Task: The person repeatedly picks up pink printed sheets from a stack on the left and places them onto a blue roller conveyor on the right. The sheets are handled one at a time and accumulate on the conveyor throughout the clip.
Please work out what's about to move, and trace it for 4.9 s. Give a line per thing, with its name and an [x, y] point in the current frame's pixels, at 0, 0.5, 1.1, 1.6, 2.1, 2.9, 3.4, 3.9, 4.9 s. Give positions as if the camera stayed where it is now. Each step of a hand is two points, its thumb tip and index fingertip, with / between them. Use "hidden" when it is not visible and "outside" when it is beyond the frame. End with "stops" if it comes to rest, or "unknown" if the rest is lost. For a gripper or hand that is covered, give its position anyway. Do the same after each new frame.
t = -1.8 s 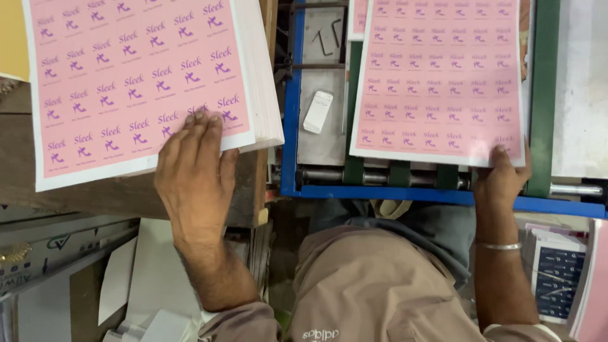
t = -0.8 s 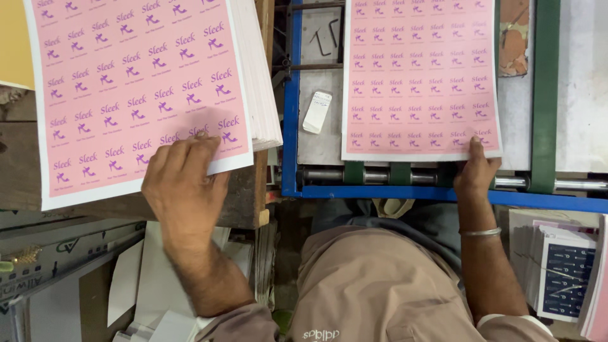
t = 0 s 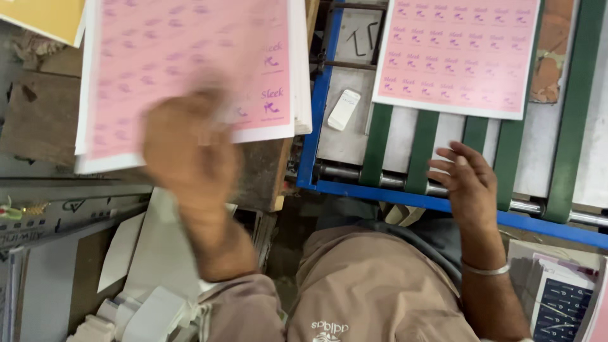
pink printed sheet: [161, 62] [357, 83] [458, 108] [458, 83] [458, 50] [468, 26] [468, 26] hidden hidden
pink printed sheet: [266, 85] [266, 85] [201, 35] [204, 40] [203, 38] [222, 52] [414, 68] [466, 96] [456, 35]
pink printed sheet: hidden hidden hidden hidden hidden [106, 59] [106, 59] [196, 39] [181, 51]
left hand: [223, 117]/[213, 100] [348, 187]/[330, 153] [266, 135]/[259, 107] [253, 135]/[258, 113] [262, 142]/[261, 112] [271, 144]/[262, 108] [316, 167]/[292, 126] [258, 125]/[257, 108] [239, 127]/[238, 101]
right hand: [458, 158]/[451, 144] [455, 130]/[464, 105] [488, 201]/[501, 188] [487, 170]/[488, 167] [486, 139]/[477, 136] [407, 165]/[388, 138] [483, 124]/[495, 108] [488, 199]/[498, 188] [488, 151]/[487, 145]

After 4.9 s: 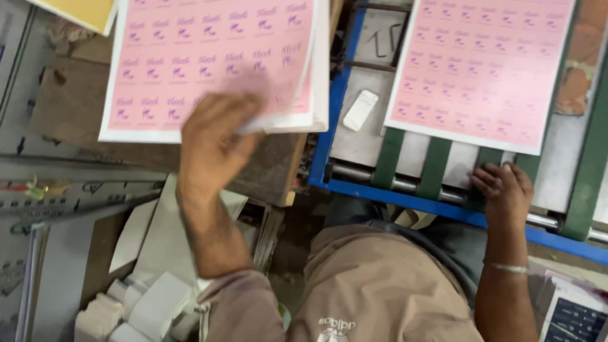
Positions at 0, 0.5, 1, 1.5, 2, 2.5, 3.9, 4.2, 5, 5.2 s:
pink printed sheet: [209, 48] [292, 74] [502, 69] [512, 105] [536, 59] outside outside outside hidden hidden
pink printed sheet: hidden [154, 61] [211, 41] [220, 26] [224, 30] [229, 31] [498, 95] [483, 114] [491, 58] [490, 38]
pink printed sheet: hidden hidden hidden hidden hidden hidden [225, 28] [221, 20] [224, 24] [215, 21]
left hand: [260, 125]/[260, 99] [421, 184]/[418, 140] [283, 122]/[285, 94] [279, 119]/[275, 102] [283, 124]/[276, 108] [277, 148]/[279, 112] [272, 133]/[271, 111] [270, 130]/[269, 109] [270, 150]/[266, 116] [233, 117]/[231, 115]
right hand: [505, 164]/[504, 159] [440, 138]/[429, 107] [545, 155]/[569, 153] [487, 217]/[491, 211] [498, 169]/[505, 164] [506, 171]/[503, 166] [520, 200]/[532, 192] [501, 215]/[508, 206] [509, 161]/[505, 154] [498, 178]/[495, 170]

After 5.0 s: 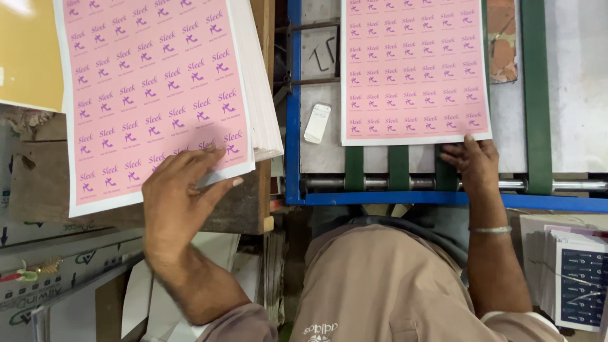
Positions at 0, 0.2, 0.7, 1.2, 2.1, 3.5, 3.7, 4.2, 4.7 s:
pink printed sheet: [415, 52] [409, 35] [409, 35] hidden hidden hidden hidden hidden hidden
pink printed sheet: [154, 81] [144, 80] [245, 106] [417, 50] [421, 81] [444, 31] [444, 31] [444, 31] hidden
pink printed sheet: hidden [227, 140] [227, 140] [149, 84] [159, 80] [310, 79] [416, 55] [421, 111] [417, 74]
pink printed sheet: hidden hidden hidden hidden hidden [132, 97] [149, 85] [152, 80] [155, 85]
left hand: [230, 183]/[219, 152] [186, 162]/[185, 160] [359, 186]/[349, 154] [242, 160]/[227, 135] [228, 172]/[226, 145] [328, 204]/[314, 182] [243, 157]/[236, 133] [228, 153]/[223, 131] [228, 165]/[226, 139]
right hand: [468, 136]/[464, 130] [462, 155]/[459, 148] [374, 172]/[355, 143] [483, 123]/[490, 119] [474, 159]/[478, 151] [424, 134]/[423, 116] [476, 123]/[490, 123] [472, 193]/[475, 187] [468, 152]/[479, 147]

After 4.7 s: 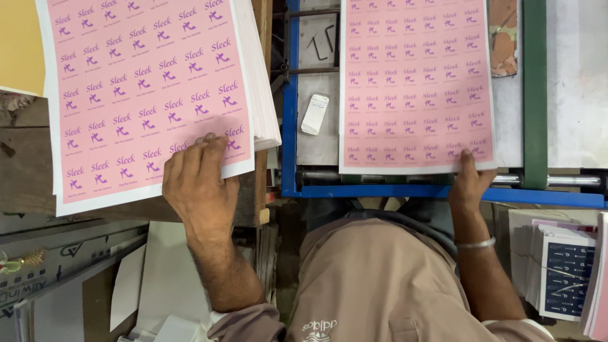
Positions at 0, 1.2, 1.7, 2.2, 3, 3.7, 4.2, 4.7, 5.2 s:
pink printed sheet: [416, 71] [418, 35] [418, 35] hidden hidden hidden hidden hidden hidden
pink printed sheet: [147, 81] [238, 104] [432, 63] [418, 109] [416, 49] [405, 35] [405, 35] hidden hidden
pink printed sheet: hidden [81, 110] [134, 79] [142, 75] [144, 82] [217, 87] [378, 65] [425, 101] [420, 69]
pink printed sheet: hidden hidden hidden hidden hidden [72, 105] [72, 105] [148, 77] [148, 84]
left hand: [225, 164]/[222, 138] [368, 213]/[356, 166] [228, 149]/[224, 128] [226, 148]/[222, 123] [231, 163]/[221, 136] [307, 170]/[302, 129] [255, 152]/[228, 118] [231, 153]/[223, 128] [238, 154]/[224, 132]
right hand: [467, 151]/[477, 146] [374, 156]/[361, 141] [494, 140]/[509, 136] [469, 196]/[470, 192] [467, 140]/[462, 136] [392, 172]/[370, 144] [463, 119]/[472, 103] [481, 186]/[491, 172] [476, 145]/[493, 136]

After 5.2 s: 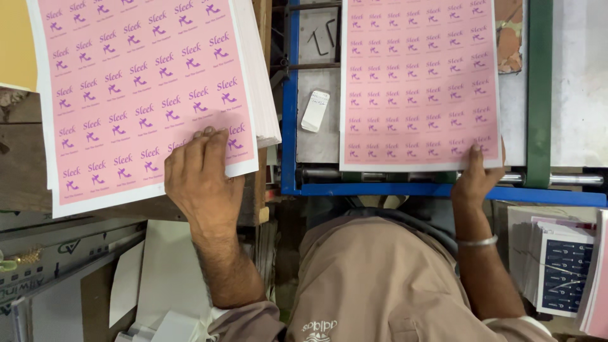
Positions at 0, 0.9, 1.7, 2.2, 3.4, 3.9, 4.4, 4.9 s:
pink printed sheet: [421, 68] [416, 35] [416, 35] hidden hidden hidden hidden hidden
pink printed sheet: [144, 81] [211, 92] [442, 64] [422, 103] [412, 35] [412, 35] [412, 35] hidden
pink printed sheet: hidden [66, 98] [141, 77] [147, 73] [119, 85] [273, 94] [431, 64] [423, 96]
pink printed sheet: hidden hidden hidden hidden [216, 103] [216, 103] [138, 75] [145, 71]
left hand: [236, 152]/[222, 130] [298, 177]/[298, 142] [233, 153]/[220, 130] [226, 156]/[220, 135] [166, 158]/[163, 128] [346, 214]/[328, 167] [227, 148]/[218, 129] [222, 153]/[219, 131]
right hand: [476, 145]/[493, 136] [398, 170]/[380, 144] [504, 149]/[524, 141] [479, 193]/[486, 182] [433, 150]/[429, 137] [414, 130]/[413, 112] [485, 145]/[498, 134] [467, 184]/[470, 178]

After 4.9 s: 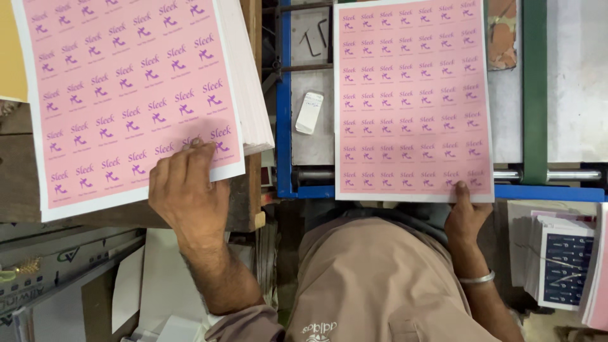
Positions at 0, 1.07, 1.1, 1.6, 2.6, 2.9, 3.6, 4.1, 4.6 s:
pink printed sheet: [412, 100] [404, 35] [404, 35] [404, 35] hidden hidden hidden hidden hidden
pink printed sheet: [131, 85] [106, 92] [124, 93] [259, 104] [412, 98] [412, 67] [404, 29] stops
pink printed sheet: hidden [214, 111] [214, 111] [214, 111] [132, 86] [131, 88] [96, 96] [227, 105] [424, 52]
left hand: [213, 164]/[209, 142] [183, 168]/[175, 140] [199, 171]/[190, 141] [330, 213]/[310, 173] [224, 172]/[210, 142] [225, 169]/[211, 147] [145, 160]/[139, 139] [350, 201]/[331, 157] [217, 166]/[211, 139]
right hand: [461, 183]/[464, 177] [420, 153]/[413, 139] [412, 155]/[404, 140] [397, 139]/[392, 121] [468, 179]/[475, 170] [470, 143]/[483, 144] [449, 149]/[445, 140] [364, 147]/[352, 126] [478, 129]/[491, 118]

